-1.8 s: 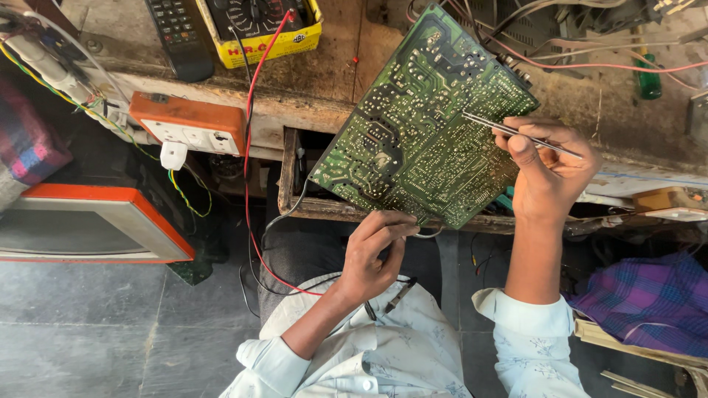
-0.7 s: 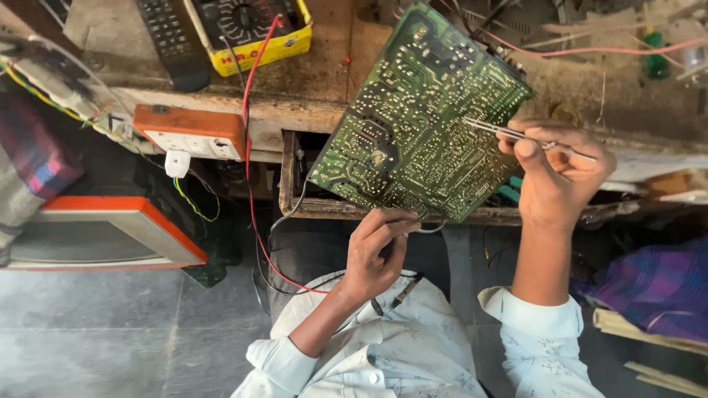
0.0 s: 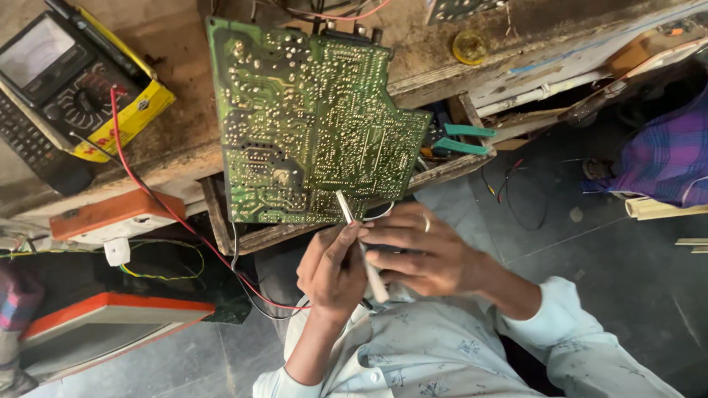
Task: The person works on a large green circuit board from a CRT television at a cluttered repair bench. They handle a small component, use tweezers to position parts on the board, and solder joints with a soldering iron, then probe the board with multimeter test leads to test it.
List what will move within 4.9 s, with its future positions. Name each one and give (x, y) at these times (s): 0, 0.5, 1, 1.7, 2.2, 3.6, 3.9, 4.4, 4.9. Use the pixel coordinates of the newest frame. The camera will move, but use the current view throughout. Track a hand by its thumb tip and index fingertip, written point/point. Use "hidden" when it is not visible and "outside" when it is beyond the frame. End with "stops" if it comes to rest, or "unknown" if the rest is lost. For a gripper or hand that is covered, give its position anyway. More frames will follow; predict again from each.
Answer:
metal tweezers: (361, 244) (338, 247) (343, 249) (371, 252) (356, 249) (349, 244) stops
soldering iron with black handle: hidden hidden hidden (577, 99) (575, 55) (545, 57) stops
left hand: (358, 229)/(352, 223) (354, 227)/(348, 216) (361, 231)/(354, 222) (394, 243)/(386, 236) (376, 236)/(368, 231) (371, 233)/(360, 227) (371, 233)/(360, 228) (367, 233)/(356, 229) (365, 232)/(355, 228)
right hand: (380, 274)/(379, 252) outside outside (599, 92)/(585, 115) (629, 54)/(615, 61) (590, 57)/(583, 73) stops

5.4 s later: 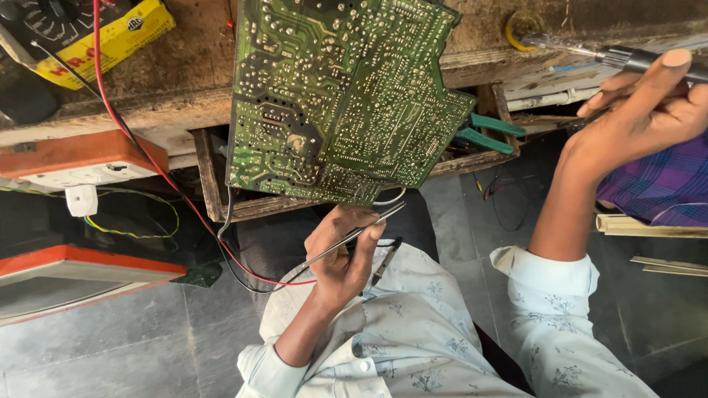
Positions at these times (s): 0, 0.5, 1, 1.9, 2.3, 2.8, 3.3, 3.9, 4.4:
metal tweezers: (356, 233) (356, 233) (354, 232) (311, 160) (334, 143) (343, 128) stops
soldering iron with black handle: (623, 57) (631, 47) (635, 46) (537, 51) (523, 46) (519, 48) (517, 50) stops
left hand: (381, 223)/(370, 216) (381, 223)/(370, 216) (377, 222)/(368, 216) (328, 145)/(314, 130) (350, 130)/(337, 112) (357, 111)/(346, 94) stops
right hand: (674, 68)/(648, 90) (695, 51)/(655, 67) (697, 48)/(661, 65) (627, 52)/(598, 63) (614, 47)/(589, 54) (615, 40)/(582, 53) (606, 44)/(583, 54) (600, 48)/(578, 58) (596, 53)/(571, 61)

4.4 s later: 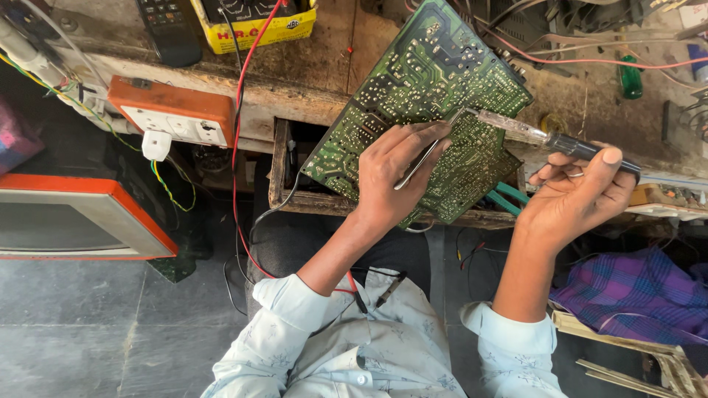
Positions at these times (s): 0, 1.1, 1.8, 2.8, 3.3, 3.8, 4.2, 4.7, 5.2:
metal tweezers: (430, 148) (431, 148) (430, 148) (430, 148) (429, 147) (429, 147) (422, 160) (409, 181) (404, 181)
soldering iron with black handle: (554, 140) (556, 141) (558, 143) (560, 140) (565, 126) (565, 128) (577, 134) (567, 142) (548, 150)
left hand: (444, 145)/(446, 126) (442, 145)/(445, 126) (444, 144)/(445, 125) (441, 146)/(444, 124) (442, 145)/(445, 123) (442, 145)/(445, 122) (437, 155)/(438, 138) (423, 177)/(423, 163) (419, 176)/(420, 160)
right hand: (618, 154)/(594, 157) (616, 160)/(601, 164) (619, 165)/(604, 164) (621, 157)/(605, 159) (629, 134)/(603, 149) (632, 138)/(608, 154) (645, 142)/(618, 153) (631, 156)/(603, 162) (605, 173)/(588, 170)

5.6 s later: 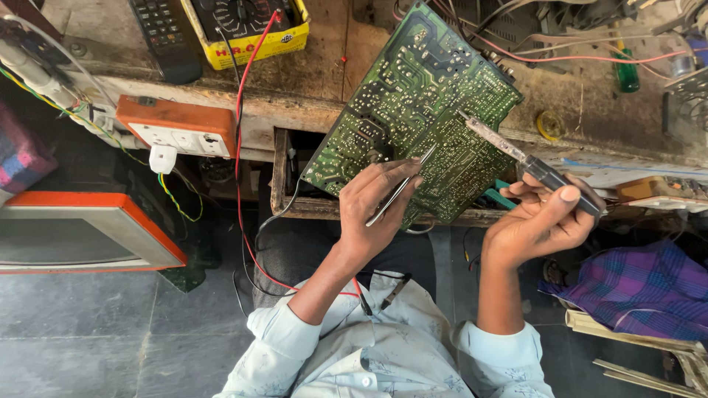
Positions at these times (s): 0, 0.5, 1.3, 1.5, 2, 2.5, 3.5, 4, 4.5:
metal tweezers: (400, 186) (400, 185) (398, 184) (398, 184) (397, 184) (396, 180) (403, 166) (417, 151) (419, 146)
soldering iron with black handle: (531, 165) (532, 166) (530, 165) (532, 165) (544, 160) (536, 142) stops
right hand: (573, 197)/(571, 183) (574, 200)/(574, 184) (574, 198)/(570, 183) (575, 197)/(571, 182) (597, 187)/(580, 177) (595, 160)/(567, 159) (599, 161)/(577, 160) (593, 158)/(569, 158) (598, 159)/(578, 159)

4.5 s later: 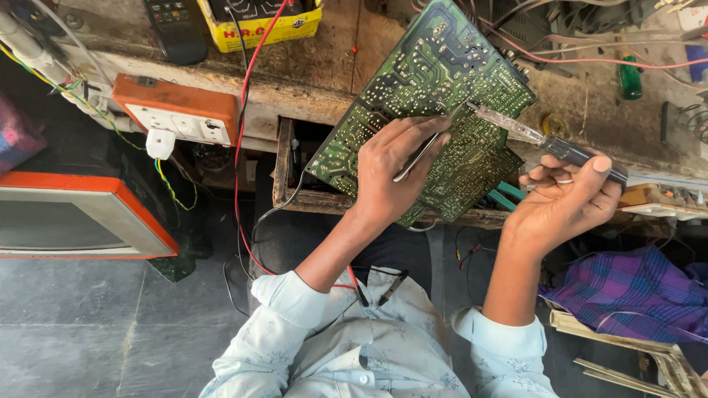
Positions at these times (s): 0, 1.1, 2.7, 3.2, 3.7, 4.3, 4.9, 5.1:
metal tweezers: (429, 143) (413, 156) hidden hidden hidden (315, 69) stops
red multimeter probe: (355, 283) (355, 283) (355, 283) (355, 283) (355, 283) (352, 267) (329, 275) (336, 279)
black and grey multimeter probe: (393, 289) (393, 289) (393, 289) (393, 289) (393, 289) (395, 282) (469, 267) (530, 247)
left hand: (443, 139)/(445, 119) (428, 152)/(428, 135) (325, 42)/(322, 27) unknown

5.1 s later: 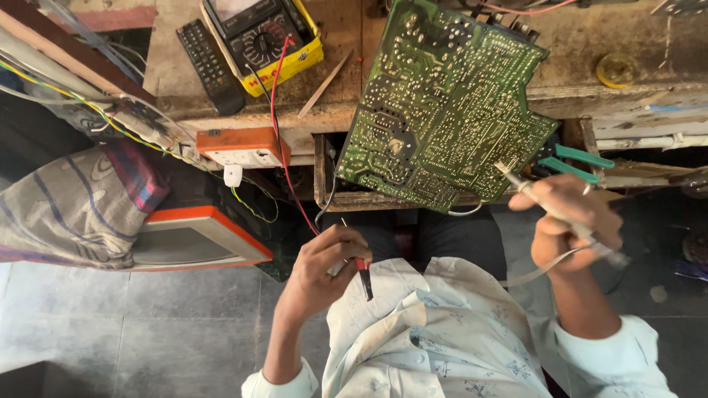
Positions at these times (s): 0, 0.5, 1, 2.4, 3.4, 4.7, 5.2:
red multimeter probe: (360, 262) (358, 258) (354, 258) (337, 250) (346, 239) (365, 243) (368, 236)
black and grey multimeter probe: (559, 212) (526, 119) (527, 120) (508, 138) (503, 138) (518, 169) (503, 196)
left hand: (358, 260)/(365, 253) (370, 251)/(374, 237) (372, 251)/(370, 237) (352, 238)/(362, 232) (367, 230)/(374, 213) (388, 234)/(388, 220) (396, 220)/(390, 210)
right hand: (539, 204)/(537, 191) (511, 111)/(510, 101) (509, 112)/(509, 100) (491, 131)/(491, 114) (487, 130)/(485, 117) (493, 158)/(501, 148) (482, 183)/(485, 167)

